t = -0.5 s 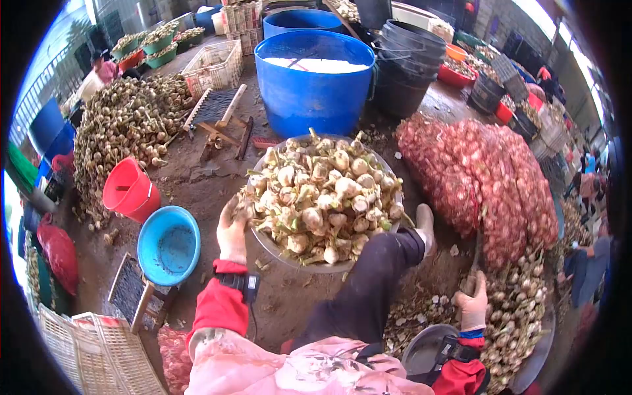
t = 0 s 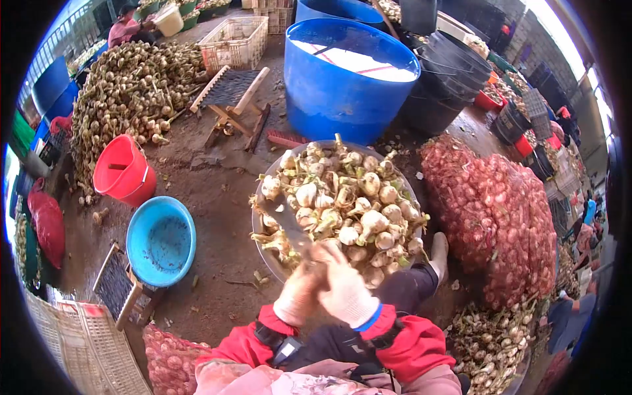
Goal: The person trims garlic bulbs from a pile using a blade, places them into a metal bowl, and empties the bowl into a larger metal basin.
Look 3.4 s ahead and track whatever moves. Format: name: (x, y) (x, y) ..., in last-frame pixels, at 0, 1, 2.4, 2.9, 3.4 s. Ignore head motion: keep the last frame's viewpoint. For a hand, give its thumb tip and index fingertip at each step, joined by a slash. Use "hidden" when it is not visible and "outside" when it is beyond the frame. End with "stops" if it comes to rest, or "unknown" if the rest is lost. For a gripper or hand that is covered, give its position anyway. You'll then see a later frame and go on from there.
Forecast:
metal knife: (294, 232) (246, 170) (224, 129) (222, 134) (213, 205)
left hand: (318, 264)/(326, 253) (248, 188)/(240, 166) (221, 138)/(218, 138) (222, 147)/(220, 147) (213, 214)/(209, 203)
right hand: (320, 285)/(321, 246) (279, 293)/(273, 288) (275, 292)/(268, 292) (276, 298)/(269, 293) (279, 297)/(272, 292)

